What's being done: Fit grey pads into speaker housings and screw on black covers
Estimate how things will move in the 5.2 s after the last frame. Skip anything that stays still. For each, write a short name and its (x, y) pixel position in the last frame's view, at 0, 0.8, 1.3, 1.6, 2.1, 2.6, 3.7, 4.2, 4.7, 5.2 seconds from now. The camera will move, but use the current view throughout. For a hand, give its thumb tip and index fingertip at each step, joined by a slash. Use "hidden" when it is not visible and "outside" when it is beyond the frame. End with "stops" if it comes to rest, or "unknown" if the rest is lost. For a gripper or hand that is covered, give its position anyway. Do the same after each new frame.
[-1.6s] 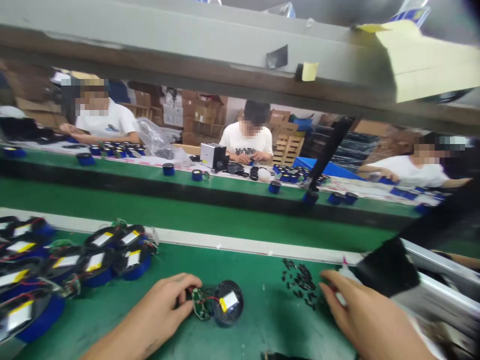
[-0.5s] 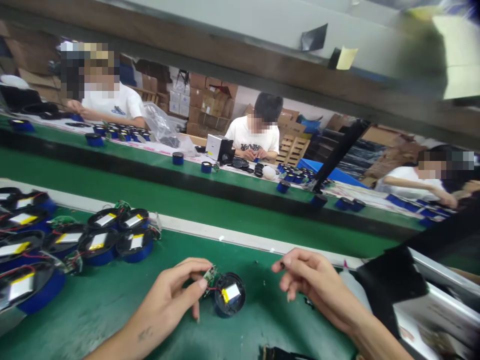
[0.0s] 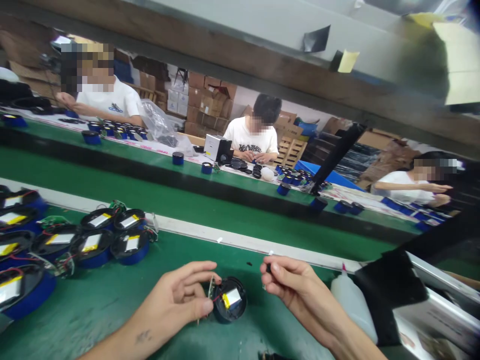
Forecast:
round blue speaker housing with battery: (229, 300) (229, 300) (229, 300) (229, 300) (229, 300) (229, 300) (229, 300) (232, 310) (234, 303) (235, 307)
grey-backed circuit board: (210, 294) (207, 289) (205, 291) (205, 293) (204, 296) (205, 291) (202, 308) (221, 287) (239, 274) (239, 277)
small black plastic piece: (269, 267) (218, 278) (219, 282) hidden hidden hidden hidden hidden hidden hidden
left hand: (215, 300)/(216, 267) (206, 299)/(210, 261) (204, 295)/(214, 271) (207, 296)/(215, 274) (207, 297)/(214, 277) (201, 294)/(209, 275) (207, 279)/(202, 283) (220, 272)/(216, 281) (223, 278)/(230, 271) (221, 287)/(237, 289)
right hand: (269, 263)/(263, 262) (220, 282)/(222, 283) (222, 281)/(216, 287) (215, 280)/(218, 267) (209, 284)/(223, 276) (211, 285)/(226, 274) (246, 351)/(227, 248) (226, 321)/(218, 261) (237, 286)/(230, 272) (238, 287)/(237, 273)

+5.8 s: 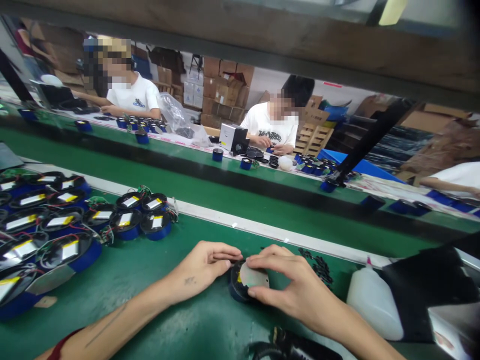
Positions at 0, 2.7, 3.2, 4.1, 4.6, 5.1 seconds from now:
round blue speaker housing with battery: (245, 282) hidden hidden (245, 280) (241, 279) (234, 276)
grey-backed circuit board: (253, 277) hidden hidden (246, 279) (244, 279) (235, 273)
round black cover: hidden hidden outside (283, 290) (286, 288) (249, 277)
right hand: (249, 290)/(243, 267) (476, 301)/(455, 283) outside (291, 279)/(281, 262) (294, 307)/(273, 267) (255, 295)/(241, 258)

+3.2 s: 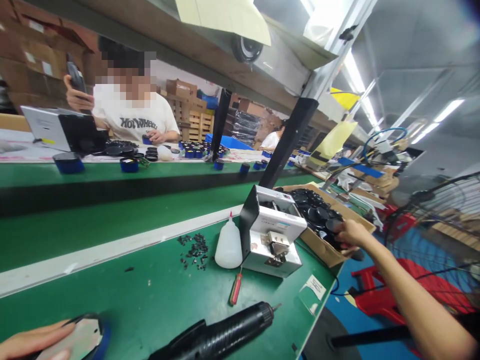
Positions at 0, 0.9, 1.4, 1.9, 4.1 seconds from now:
round black cover: (335, 227) (150, 317) (153, 312) outside hidden
right hand: (336, 215)/(331, 223) (154, 298)/(150, 282) (165, 324)/(134, 300) outside unknown

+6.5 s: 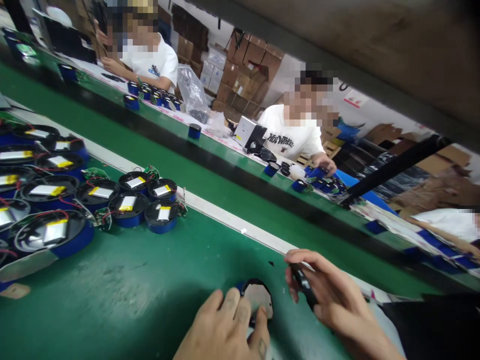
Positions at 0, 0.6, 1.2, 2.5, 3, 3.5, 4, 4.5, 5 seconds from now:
round black cover: (304, 286) (291, 299) (290, 299) (309, 348) (299, 330) (305, 329) (310, 330) (332, 323) (278, 308)
left hand: (252, 323)/(260, 310) (246, 304)/(258, 282) (248, 293)/(254, 279) unknown
right hand: (316, 310)/(295, 265) (265, 298)/(268, 307) (266, 294)/(269, 303) (304, 351)/(277, 312) (291, 341)/(277, 298) (316, 355)/(292, 294) (320, 353)/(295, 303) (335, 321)/(304, 282) (287, 334)/(273, 274)

